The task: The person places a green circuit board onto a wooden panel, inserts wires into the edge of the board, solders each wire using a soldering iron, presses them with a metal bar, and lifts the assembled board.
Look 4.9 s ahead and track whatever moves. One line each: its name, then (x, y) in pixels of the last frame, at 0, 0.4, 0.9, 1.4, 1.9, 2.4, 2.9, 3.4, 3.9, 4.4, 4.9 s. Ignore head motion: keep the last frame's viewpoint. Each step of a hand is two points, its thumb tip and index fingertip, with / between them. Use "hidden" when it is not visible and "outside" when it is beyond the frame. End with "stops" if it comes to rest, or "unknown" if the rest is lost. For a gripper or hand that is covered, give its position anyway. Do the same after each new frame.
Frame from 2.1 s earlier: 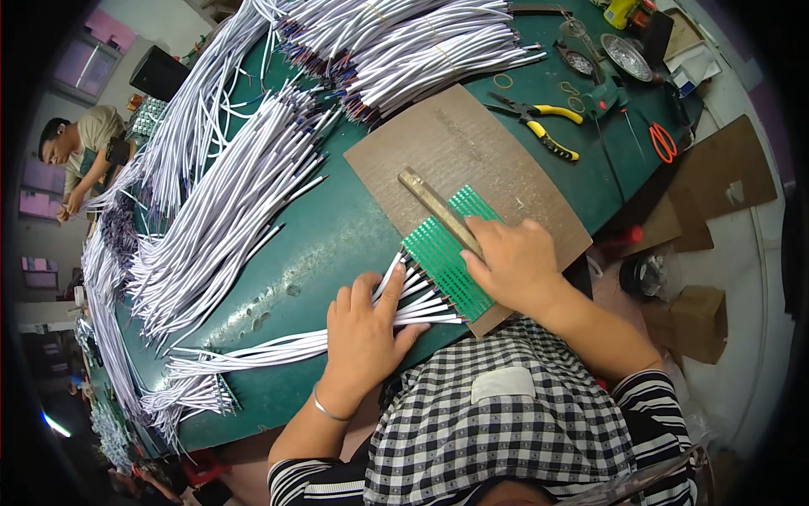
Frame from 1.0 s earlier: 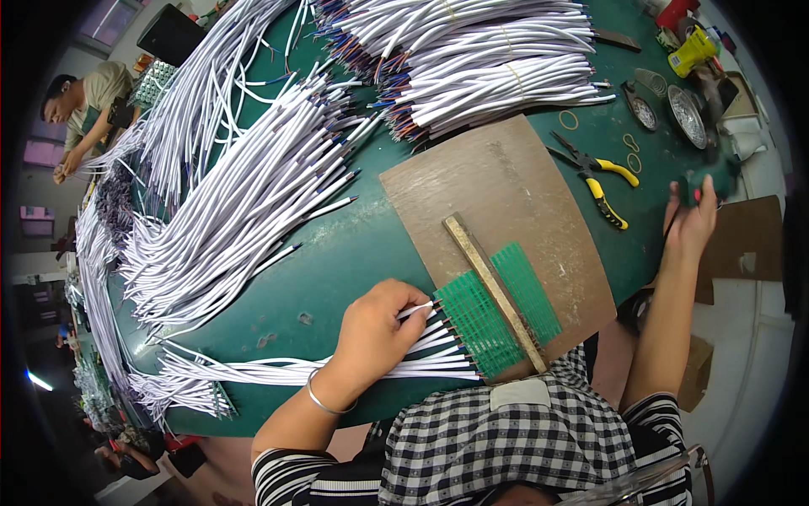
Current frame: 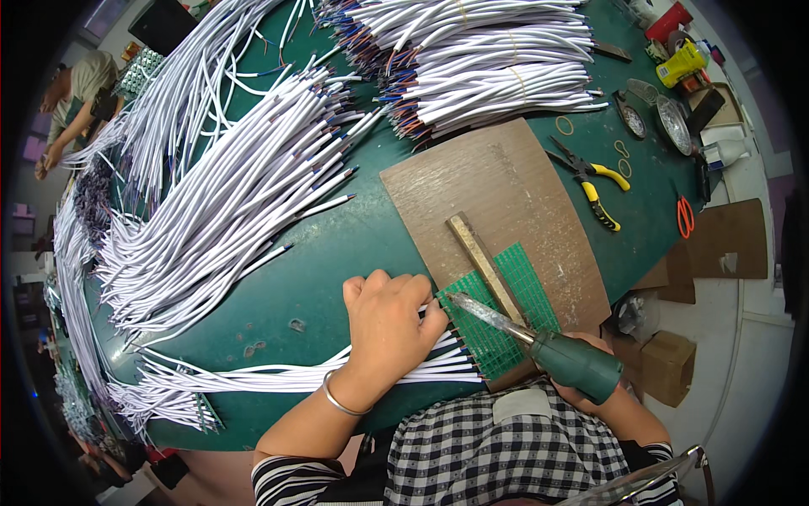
green soldering iron: (551, 350) (546, 352) (545, 353) (543, 354) (590, 363) (571, 365) (547, 369) (543, 367) (541, 369) (562, 375) (544, 377)
right hand: (548, 386)/(546, 355) (541, 391)/(547, 344) (539, 385)/(550, 343) (539, 385)/(547, 345) (573, 396)/(568, 353) (553, 395)/(553, 362) (536, 404)/(548, 354) (531, 404)/(541, 363) (530, 396)/(538, 363) (539, 394)/(543, 363) (524, 387)/(525, 369)

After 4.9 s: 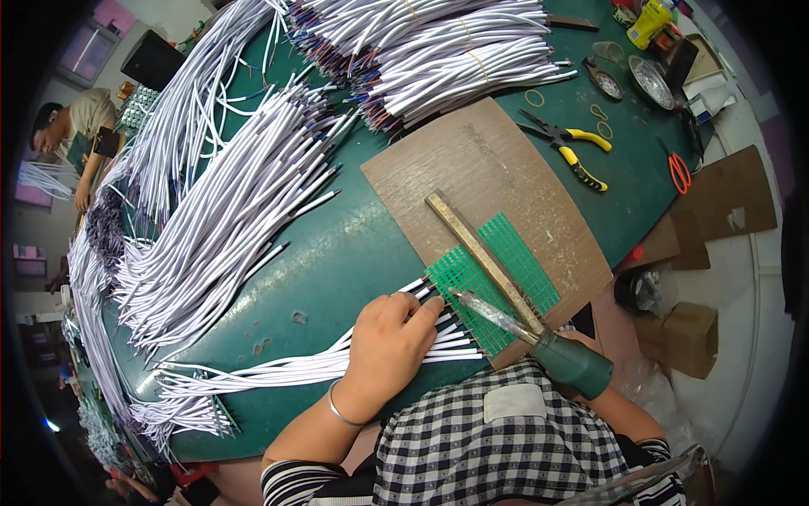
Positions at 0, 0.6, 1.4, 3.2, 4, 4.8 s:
right hand: (536, 367)/(535, 349) (532, 370)/(538, 344) (535, 367)/(539, 341) (535, 375)/(540, 352) (547, 376)/(553, 347) (540, 382)/(547, 355)

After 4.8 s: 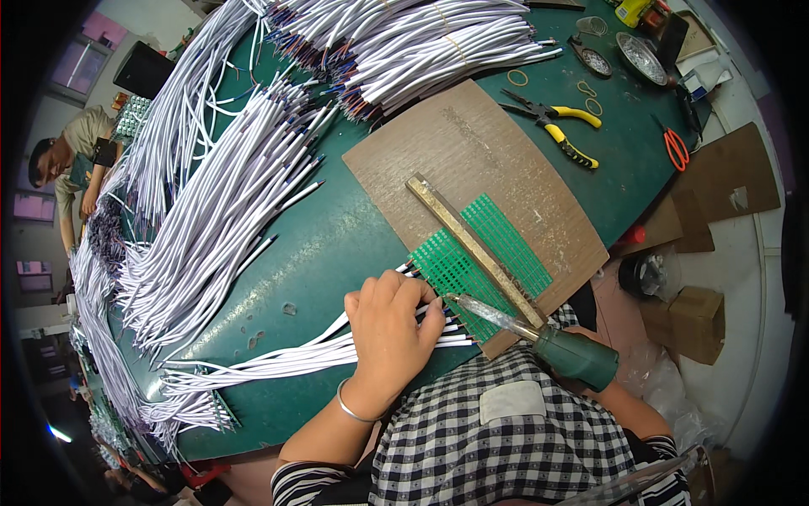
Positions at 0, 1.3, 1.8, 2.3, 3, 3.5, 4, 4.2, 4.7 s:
left hand: (433, 304)/(425, 303) (427, 311)/(424, 310) (429, 325)/(421, 317) (430, 324)/(428, 314) (432, 323)/(439, 316) (432, 328)/(444, 315) stops
right hand: (539, 370)/(545, 342) (549, 366)/(556, 339) (552, 360)/(553, 333) (545, 358)/(549, 332) (555, 364)/(554, 335) (548, 372)/(554, 340) stops

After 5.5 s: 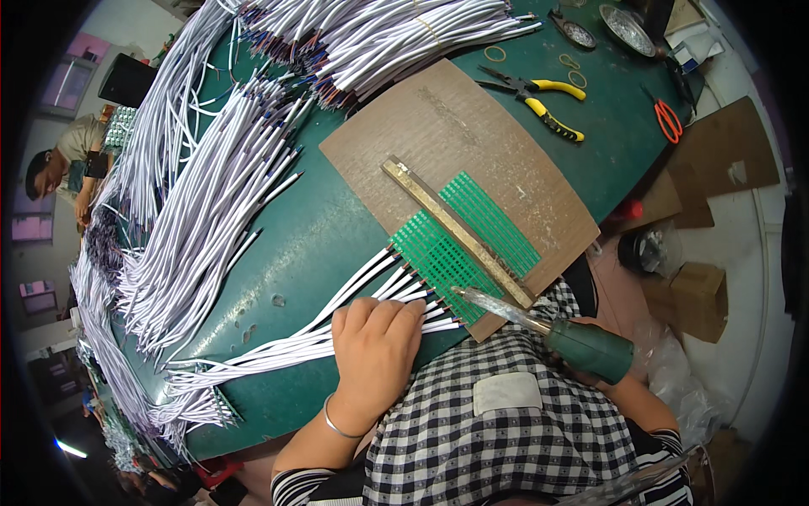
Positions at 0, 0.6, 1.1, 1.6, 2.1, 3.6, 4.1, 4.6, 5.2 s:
green soldering iron: (566, 338) (556, 336) (550, 339) (571, 341) (562, 343) (649, 304) hidden hidden (577, 342)
left hand: (416, 320)/(421, 305) (426, 330)/(437, 306) (426, 327)/(435, 304) (422, 327)/(435, 305) (424, 334)/(439, 312) (429, 335)/(443, 312) (433, 337)/(443, 320) (438, 328)/(438, 320) (446, 320)/(436, 324)
right hand: (549, 362)/(550, 334) (550, 362)/(555, 324) (542, 358)/(545, 333) (563, 358)/(564, 331) (559, 363)/(562, 329) (655, 307)/(653, 287) unknown

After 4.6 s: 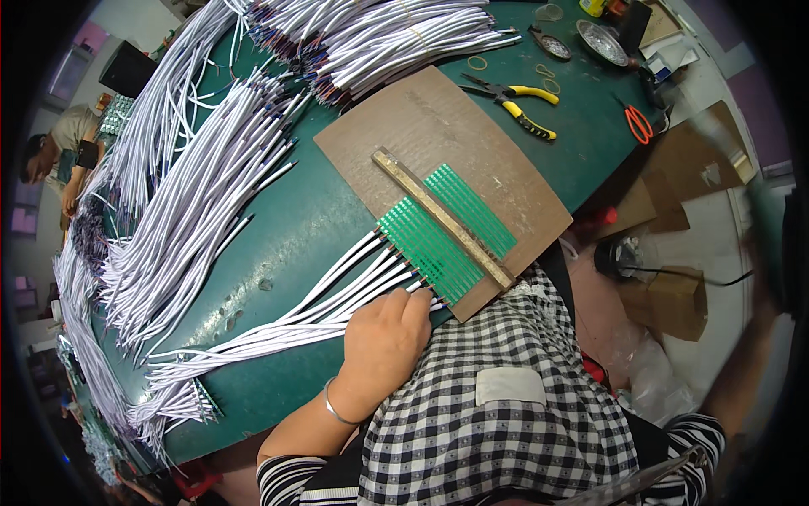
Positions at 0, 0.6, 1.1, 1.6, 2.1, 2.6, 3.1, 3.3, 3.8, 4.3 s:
green soldering iron: hidden (557, 328) (546, 332) (573, 324) (568, 322) (557, 332) (548, 335) stops
left hand: (422, 313)/(423, 303) (429, 304)/(421, 307) (428, 304)/(422, 308) (427, 304)/(421, 307) (423, 325)/(425, 312) (438, 315)/(430, 315) (437, 311)/(427, 325) stops

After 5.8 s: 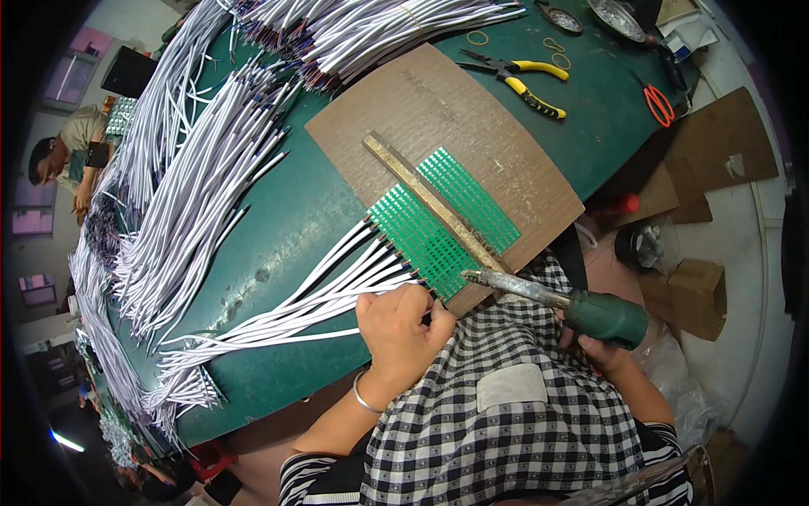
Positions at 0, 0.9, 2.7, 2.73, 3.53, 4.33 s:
green circuit board: (442, 224) (442, 224) (477, 240) (480, 239) (466, 227) (475, 227)
green soldering iron: (582, 310) (594, 54) (600, 43) stops
bunch of white wires: (295, 319) (287, 321) (282, 310) (282, 307) (250, 313) (255, 310)
left hand: (432, 305)/(422, 319) (432, 305)/(422, 318) (415, 319)/(411, 305) (417, 322)/(411, 306) (401, 205)/(391, 199) (409, 196)/(388, 197)
right hand: (572, 347)/(562, 317) (610, 41)/(584, 46) (504, 192)/(482, 188) (499, 204)/(482, 190) (417, 182)/(419, 171) (423, 189)/(437, 180)

